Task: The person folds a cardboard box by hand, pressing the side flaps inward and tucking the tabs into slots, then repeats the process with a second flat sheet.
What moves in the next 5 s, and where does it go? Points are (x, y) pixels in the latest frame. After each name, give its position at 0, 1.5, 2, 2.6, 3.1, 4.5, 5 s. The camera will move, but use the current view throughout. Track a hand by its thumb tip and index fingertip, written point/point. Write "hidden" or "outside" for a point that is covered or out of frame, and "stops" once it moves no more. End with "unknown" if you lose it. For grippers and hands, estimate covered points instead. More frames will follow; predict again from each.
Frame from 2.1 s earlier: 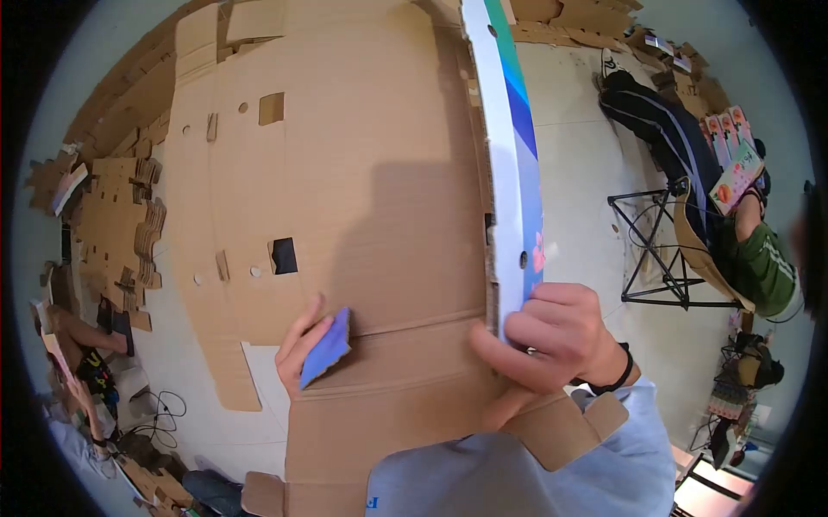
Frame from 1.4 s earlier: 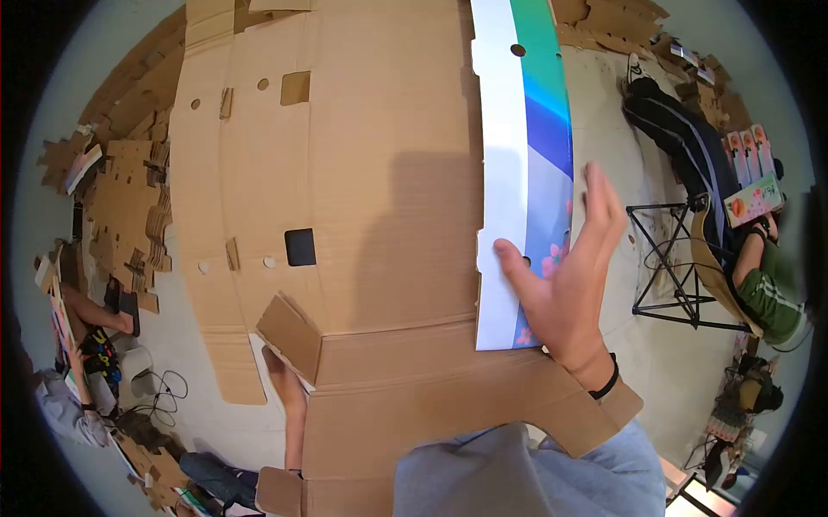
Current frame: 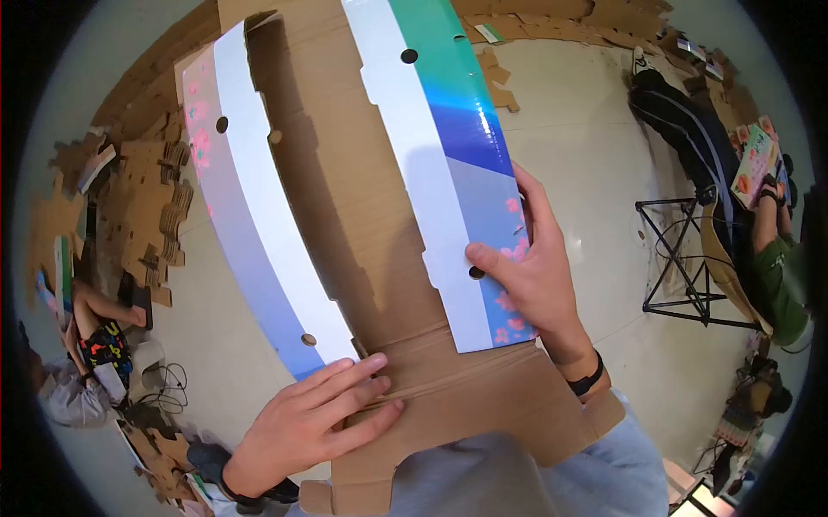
printed cardboard peach box: (369, 220) (357, 200) (363, 227) (385, 246) (381, 282) (377, 263) (371, 269)
left hand: (363, 420)/(392, 406) (273, 331)/(255, 287) (305, 378)/(296, 327) (403, 418)/(394, 407) (315, 221)/(279, 134) (155, 137)/(191, 111) (228, 227)/(237, 171)
right hand: (467, 250)/(498, 168) (528, 262)/(537, 215) (523, 314)/(536, 250) (453, 401)/(466, 391) (429, 186)/(447, 108) (483, 52)/(458, 66) (475, 114)/(456, 119)

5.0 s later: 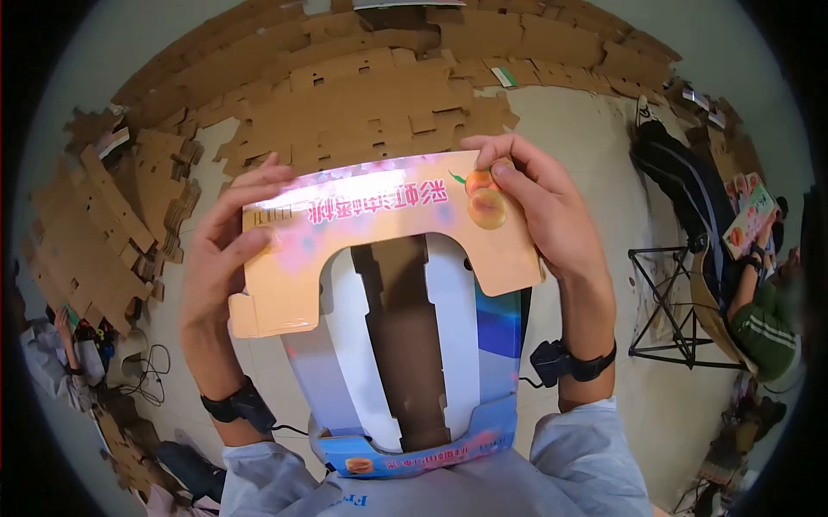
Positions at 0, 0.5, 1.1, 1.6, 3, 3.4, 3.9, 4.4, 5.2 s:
printed cardboard peach box: (399, 291) (393, 294) (379, 291) (386, 292) (570, 297) (586, 168) stops
flat die-cut cardboard sheet: (362, 114) (362, 114) (362, 114) (362, 114) (362, 114) (362, 114) (315, 126) (312, 92) (167, 492)
left hand: (263, 235)/(276, 184) (261, 230)/(253, 173) (373, 358)/(399, 315) (346, 343)/(352, 321) (319, 315)/(331, 296) (311, 324)/(319, 323) (322, 340)/(328, 349) (317, 342)/(325, 334) (303, 370)/(305, 366)
right hand: (497, 166)/(480, 168) (503, 176)/(491, 178) (424, 344)/(398, 276) (426, 347)/(440, 302) (538, 326)/(525, 321) (503, 241)/(492, 241) (433, 144)/(431, 149) (519, 44)/(520, 61) (483, 474)/(481, 441)

